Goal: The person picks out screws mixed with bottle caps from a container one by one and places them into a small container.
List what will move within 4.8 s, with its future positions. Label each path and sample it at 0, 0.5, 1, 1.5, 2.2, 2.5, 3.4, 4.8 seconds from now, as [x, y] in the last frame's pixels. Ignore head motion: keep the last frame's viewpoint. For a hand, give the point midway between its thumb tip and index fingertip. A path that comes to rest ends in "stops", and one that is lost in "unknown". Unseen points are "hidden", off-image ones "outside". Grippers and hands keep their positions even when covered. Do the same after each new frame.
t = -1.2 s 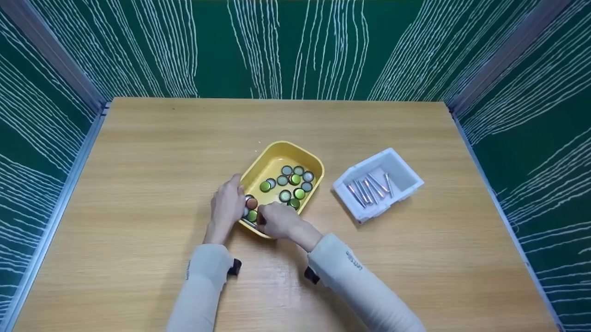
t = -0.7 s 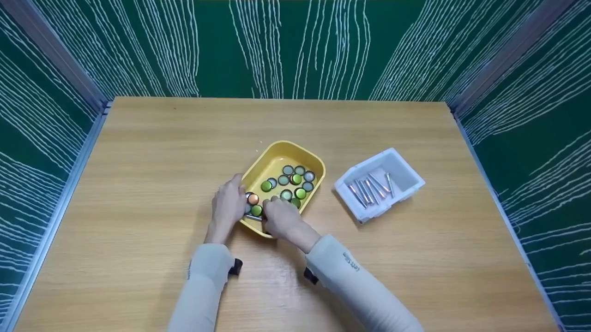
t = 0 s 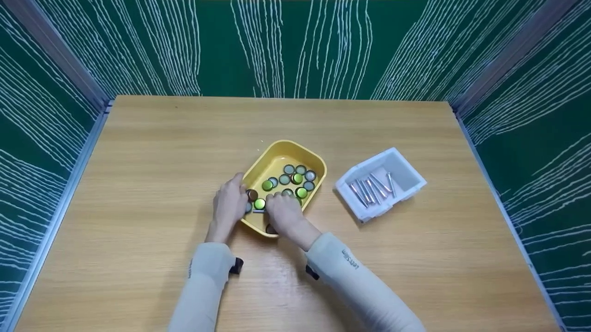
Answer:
silver metal screw: [260, 212] [261, 215] [260, 210] [261, 196] [276, 173] [289, 163] [367, 148] [378, 177]
right hand: [286, 206] [285, 211] [280, 207] [285, 200] [293, 180] [306, 170] [379, 155] [397, 182]

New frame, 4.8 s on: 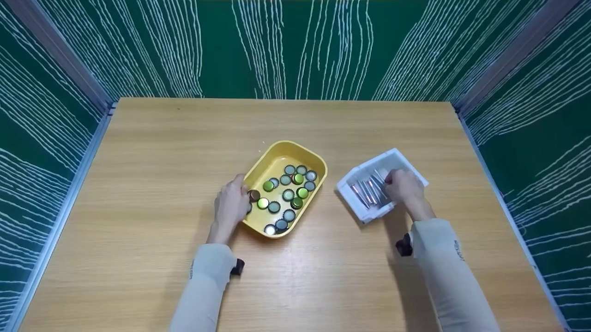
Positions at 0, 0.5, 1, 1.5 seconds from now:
right hand: [399, 183] [397, 184] [397, 179] [404, 172]

